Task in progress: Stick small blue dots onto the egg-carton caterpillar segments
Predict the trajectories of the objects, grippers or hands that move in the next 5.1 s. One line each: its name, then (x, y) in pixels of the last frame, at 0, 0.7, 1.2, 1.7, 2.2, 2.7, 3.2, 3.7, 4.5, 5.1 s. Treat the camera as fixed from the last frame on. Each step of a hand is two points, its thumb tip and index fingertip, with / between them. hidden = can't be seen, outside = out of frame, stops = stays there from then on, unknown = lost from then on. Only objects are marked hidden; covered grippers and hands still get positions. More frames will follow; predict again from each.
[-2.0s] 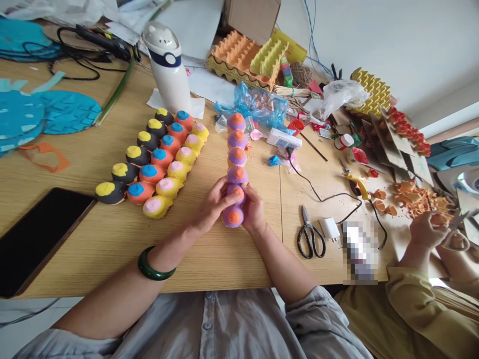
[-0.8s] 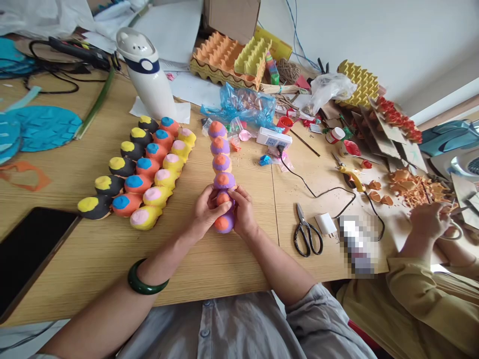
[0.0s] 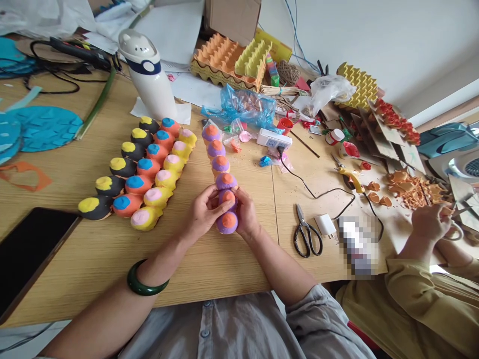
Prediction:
purple and orange egg-carton caterpillar strip: (223, 174) (224, 172) (224, 174) (225, 169) (221, 174) (217, 175) (228, 171) (239, 176) (238, 181) (237, 185)
left hand: (237, 202)/(231, 187) (237, 199)/(232, 184) (237, 201)/(235, 187) (234, 198)/(233, 184) (232, 199)/(232, 188) (228, 198)/(230, 189) (220, 187)/(229, 182) (238, 202)/(242, 190) (241, 204)/(242, 197) (241, 207)/(239, 202)
right hand: (231, 189)/(232, 191) (229, 190)/(230, 190) (233, 188)/(235, 190) (232, 187)/(233, 188) (224, 192)/(226, 191) (223, 187)/(223, 190) (227, 186)/(225, 183) (237, 192)/(237, 190) (238, 194)/(238, 195) (237, 195)/(236, 195)

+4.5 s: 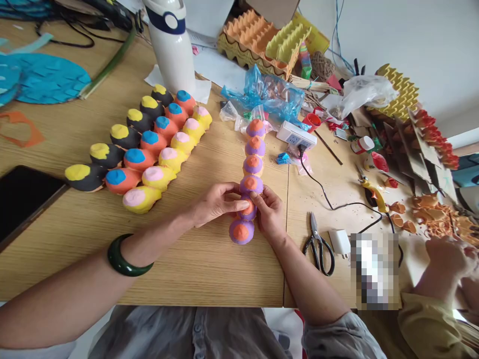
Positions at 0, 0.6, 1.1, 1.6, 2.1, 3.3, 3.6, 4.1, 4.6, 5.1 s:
left hand: (253, 203)/(253, 195) (252, 207)/(249, 199) (251, 201)/(250, 199) (255, 212)/(247, 199) (254, 219)/(246, 200) (255, 217)/(255, 194) (254, 219)/(253, 194) (251, 199)/(257, 191) (256, 210)/(252, 196) (253, 219)/(248, 193)

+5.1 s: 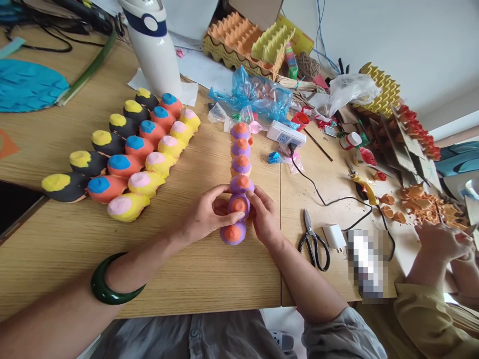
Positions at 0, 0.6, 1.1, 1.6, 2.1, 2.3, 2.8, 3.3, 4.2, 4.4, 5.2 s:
purple and orange egg-carton caterpillar strip: (241, 175) (234, 168) (237, 169) (236, 167) (238, 166) (245, 166) (247, 159) (247, 144) (243, 151) (243, 148) (239, 152)
left hand: (245, 219)/(240, 194) (242, 208)/(237, 185) (237, 198)/(242, 183) (238, 202)/(240, 183) (235, 191)/(242, 181) (239, 197)/(249, 184) (240, 209)/(240, 170) (241, 212)/(240, 166) (245, 208)/(240, 196) (242, 205)/(244, 202) (235, 198)/(235, 200)
right hand: (244, 188)/(239, 189) (244, 190)/(241, 181) (243, 191)/(241, 183) (242, 192)/(242, 183) (242, 191)/(244, 182) (249, 185)/(250, 178) (246, 186)/(247, 171) (239, 198)/(255, 162) (242, 193)/(257, 166) (242, 194)/(255, 169) (243, 194)/(252, 172)

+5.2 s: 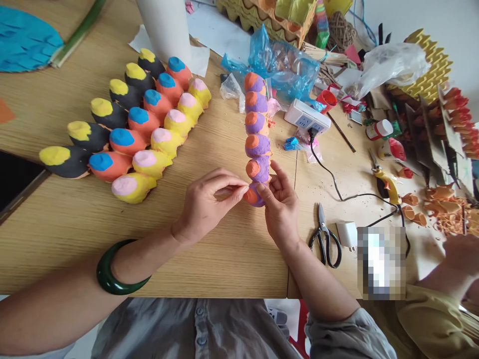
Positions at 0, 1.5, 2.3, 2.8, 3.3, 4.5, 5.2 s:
purple and orange egg-carton caterpillar strip: (257, 135) (239, 144) (238, 144) (255, 145) (257, 149) (259, 149) (265, 149)
left hand: (249, 187)/(248, 189) (246, 179)/(250, 181) (248, 183)/(243, 150) (246, 188)/(253, 158) (250, 188)/(250, 162) (251, 186)/(250, 165) (253, 182)/(252, 171)
right hand: (257, 184)/(268, 159) (256, 183)/(254, 168) (256, 181)/(253, 169) (256, 190)/(247, 173) (250, 191)/(249, 172) (247, 190)/(250, 172) (246, 189)/(253, 175)

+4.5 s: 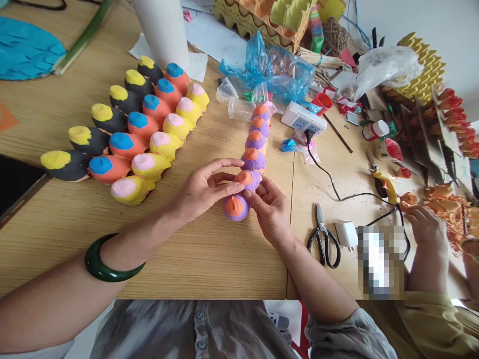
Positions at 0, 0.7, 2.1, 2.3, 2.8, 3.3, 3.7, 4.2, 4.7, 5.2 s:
left hand: (248, 187)/(247, 166) (249, 183)/(249, 172) (250, 184)/(245, 176) (240, 176)/(247, 172) (243, 173)/(247, 170) (245, 188)/(248, 171) (247, 186)/(246, 174) (250, 185)/(242, 177) (245, 188)/(249, 171) (247, 189)/(246, 174)

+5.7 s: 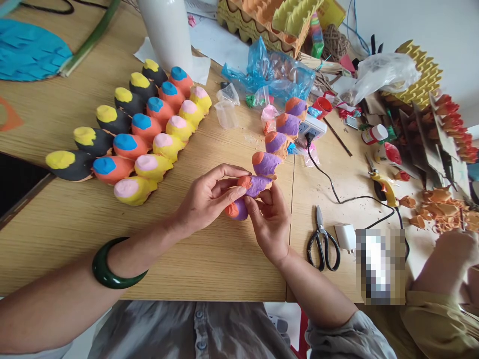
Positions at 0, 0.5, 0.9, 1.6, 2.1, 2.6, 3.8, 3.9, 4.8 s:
purple and orange egg-carton caterpillar strip: (272, 153) (271, 153) (269, 151) (264, 151) (260, 151) (255, 150) (272, 144) (270, 139) (318, 144)
left hand: (250, 189)/(247, 177) (248, 190)/(244, 178) (244, 191)/(251, 177) (246, 185)/(250, 174) (241, 174)/(247, 174) (244, 180)/(247, 171) (252, 208)/(262, 163) (250, 205)/(261, 160) (255, 200)/(257, 169)
right hand: (244, 197)/(252, 182) (243, 202)/(251, 178) (242, 201)/(252, 179) (241, 199)/(250, 179) (240, 197)/(249, 178) (243, 196)/(247, 174) (259, 185)/(261, 166) (260, 184)/(260, 169) (253, 193)/(251, 187)

